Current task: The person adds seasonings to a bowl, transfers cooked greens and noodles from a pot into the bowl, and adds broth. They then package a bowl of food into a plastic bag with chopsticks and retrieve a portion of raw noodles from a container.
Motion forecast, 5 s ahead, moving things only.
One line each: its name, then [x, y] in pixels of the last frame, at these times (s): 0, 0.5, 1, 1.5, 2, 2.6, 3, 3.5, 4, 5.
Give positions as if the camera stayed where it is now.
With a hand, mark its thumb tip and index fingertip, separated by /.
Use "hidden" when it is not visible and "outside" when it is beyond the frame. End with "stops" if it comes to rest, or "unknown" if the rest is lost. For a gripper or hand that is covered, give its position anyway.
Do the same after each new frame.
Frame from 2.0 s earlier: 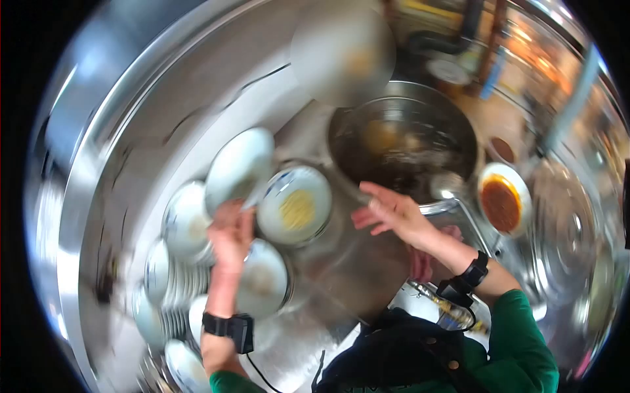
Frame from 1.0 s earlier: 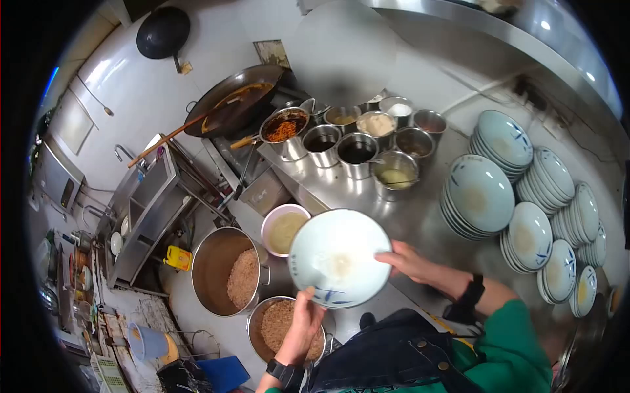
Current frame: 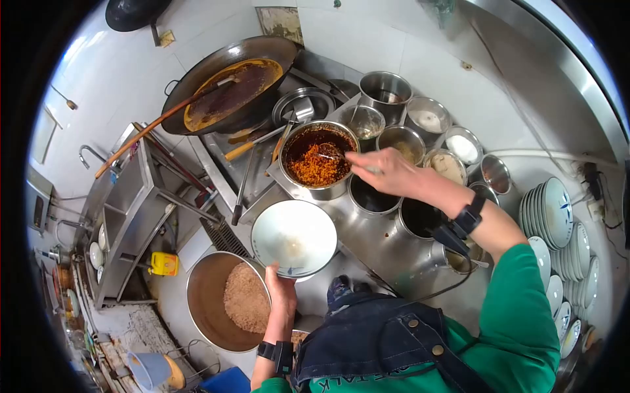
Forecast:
pale blue ceramic bowl with bamboo pattern: [294, 239] [294, 227] [292, 227] [293, 227] [294, 237] [337, 214] [340, 199] [352, 193] [393, 186] [426, 167]
long metal chili oil ladle: [349, 162] [348, 176] [366, 154] [318, 228] [347, 166] [369, 145] stops
small metal seasoning spoon: [455, 189] [455, 189] [455, 189] [455, 189] [455, 189] [451, 183] [425, 152] [427, 149] [455, 178] hidden
left hand: [275, 263]/[280, 252] [270, 249]/[278, 237] [268, 250]/[278, 239] [271, 253]/[279, 242] [270, 263]/[274, 247] [301, 234]/[307, 220] [311, 218]/[313, 205] [322, 209]/[325, 199] [368, 193]/[367, 187] [406, 171]/[404, 164]
right hand: [358, 168]/[353, 158] [356, 173]/[353, 173] [387, 137]/[378, 144] [359, 256]/[352, 246] [386, 163]/[374, 167] [462, 186]/[463, 187] [442, 158]/[441, 161] [455, 153]/[448, 156] [467, 191]/[467, 193] [491, 163]/[486, 163]

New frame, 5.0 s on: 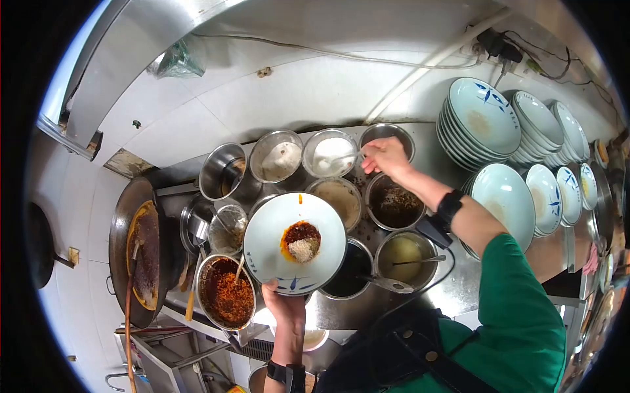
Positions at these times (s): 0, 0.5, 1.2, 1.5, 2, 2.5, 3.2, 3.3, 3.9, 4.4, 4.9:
pale blue ceramic bowl with bamboo pattern: [294, 244] [302, 227] [318, 236] [332, 243] [325, 261] [349, 290] [358, 343] [362, 341] [366, 337] [325, 350] [324, 344]
short metal peanut spoon: hidden [387, 145] [353, 168] [390, 159] [390, 159] [390, 159] hidden hidden hidden hidden hidden
slim dark metal spoon: [417, 261] [417, 261] [417, 261] [417, 261] [417, 261] [416, 262] [414, 264] [413, 275] [408, 283] [400, 298] [389, 316]
metal sauce ladle with wide handle: [379, 282] [379, 282] [379, 282] [379, 282] [379, 282] [379, 282] [379, 282] [379, 282] [379, 282] [362, 279] [385, 299]
left hand: [276, 280]/[275, 259] [277, 266]/[282, 243] [292, 273]/[294, 253] [304, 281]/[306, 259] [303, 300]/[302, 279] [321, 326]/[323, 298] [332, 360]/[337, 343] [335, 358]/[341, 338] [340, 350]/[347, 332] [310, 368]/[312, 350] [307, 362]/[311, 343]
right hand: [366, 149]/[362, 153] [381, 113]/[378, 123] [367, 160]/[365, 162] [386, 191]/[392, 189] [389, 208]/[388, 206] [389, 304]/[374, 287] [428, 267]/[426, 263] [427, 275]/[423, 273] [425, 301]/[428, 287] [372, 286]/[370, 282] [415, 329]/[405, 317]

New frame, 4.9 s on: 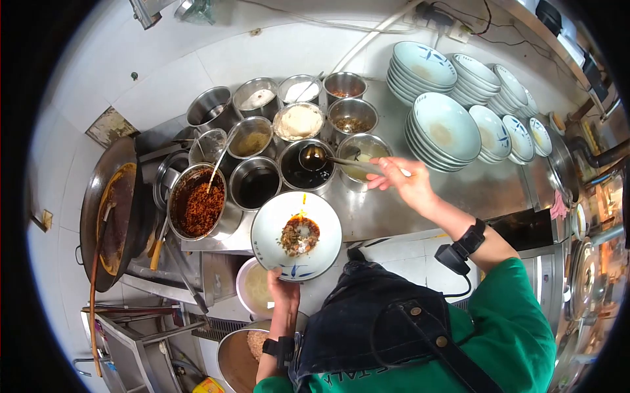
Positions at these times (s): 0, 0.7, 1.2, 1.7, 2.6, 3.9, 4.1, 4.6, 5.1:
pale blue ceramic bowl with bamboo pattern: [296, 236] [299, 234] [423, 253] [537, 299] [566, 338] stops
metal sauce ladle with wide handle: [350, 163] [338, 165] hidden hidden hidden hidden hidden hidden hidden
wire mesh strainer with wooden handle: hidden hidden hidden [567, 385] [567, 385] hidden hidden [586, 338] [578, 336]
bunch of cooked leafy greens: hidden hidden hidden hidden hidden hidden [574, 373] [590, 322] [564, 340]
left hand: [279, 269]/[282, 251] [276, 269]/[278, 255] [388, 255]/[387, 248] [517, 286]/[520, 278] [566, 324]/[564, 324] outside [558, 384]/[557, 382] [555, 369]/[555, 365] [543, 372]/[542, 369]
right hand: [381, 165]/[370, 164] [370, 168]/[359, 161] [466, 197]/[453, 207] [492, 361]/[477, 360] outside unknown

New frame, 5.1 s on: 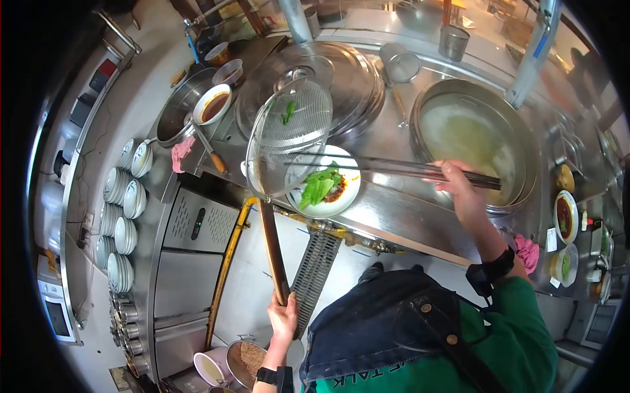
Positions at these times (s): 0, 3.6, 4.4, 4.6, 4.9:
wire mesh strainer with wooden handle: [268, 187] hidden [436, 101] [437, 109] [456, 126]
pair of long dark chopsticks: [399, 169] hidden hidden hidden [501, 160]

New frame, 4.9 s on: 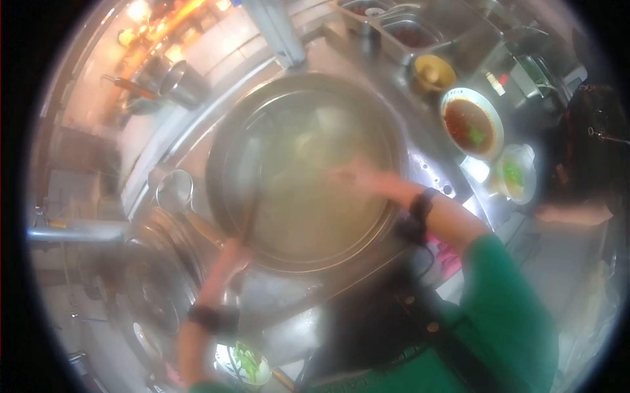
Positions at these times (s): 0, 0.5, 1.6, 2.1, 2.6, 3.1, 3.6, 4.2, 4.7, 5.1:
wire mesh strainer with wooden handle: [256, 195] [259, 212] [273, 194] [284, 181] [273, 203] [264, 204] [264, 205] [265, 206] [272, 207] [264, 214]
pair of long dark chopsticks: [330, 175] [369, 158] [349, 125] [342, 132] [347, 151] [324, 173] [344, 171] [321, 154] [327, 165] [359, 164]
portion of cooked white noodles: hidden [283, 168] [294, 153] [303, 146] [289, 154] [280, 156] [279, 159] [283, 154] [284, 160] [274, 174]
left hand: [253, 251]/[249, 258] [263, 291]/[265, 294] [275, 268]/[276, 272] [282, 247]/[281, 253] [278, 280]/[280, 281] [275, 279]/[278, 279] [276, 279]/[279, 279] [276, 278]/[279, 279] [277, 274]/[281, 275] [273, 285]/[276, 286]
right hand: [333, 183]/[328, 181] [387, 153]/[383, 150] [351, 111]/[353, 112] [345, 132]/[344, 130] [352, 154]/[349, 150] [330, 175]/[327, 175] [345, 175]/[338, 173] [331, 173]/[325, 169] [324, 171]/[319, 166] [340, 189]/[335, 187]

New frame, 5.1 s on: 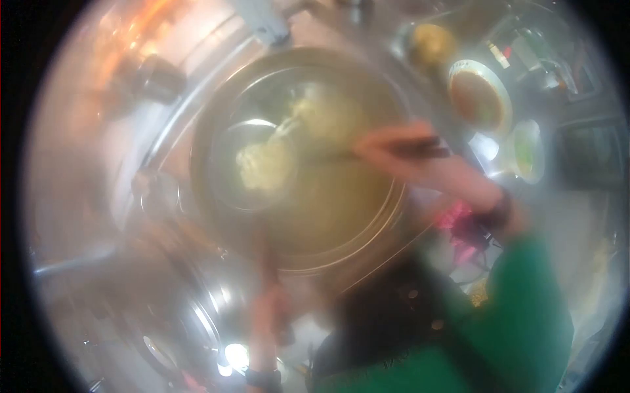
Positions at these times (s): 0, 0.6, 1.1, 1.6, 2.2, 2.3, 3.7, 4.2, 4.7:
wire mesh strainer with wooden handle: [259, 211] [254, 198] [264, 208] [257, 203] [263, 215] [263, 220] [249, 286] [254, 316] [264, 386]
pair of long dark chopsticks: [369, 152] [318, 136] [340, 164] [337, 140] [341, 158] [370, 146] [266, 100] [204, 298] [297, 334]
portion of cooked white noodles: [266, 165] [265, 157] [265, 162] [264, 159] [261, 168] [261, 173] [231, 234] [238, 281] [232, 373]
left hand: [279, 288]/[281, 288] [270, 266]/[269, 270] [286, 289]/[290, 287] [280, 274]/[284, 275] [291, 295]/[295, 292] [292, 302]/[297, 298] [307, 362]/[309, 353] [302, 368]/[305, 359] outside
right hand: [349, 184]/[343, 182] [323, 153]/[316, 150] [356, 169]/[348, 164] [345, 144]/[339, 138] [355, 149]/[349, 144] [368, 141]/[362, 136] [353, 92]/[348, 87] [297, 323]/[253, 238] [349, 332]/[336, 315]

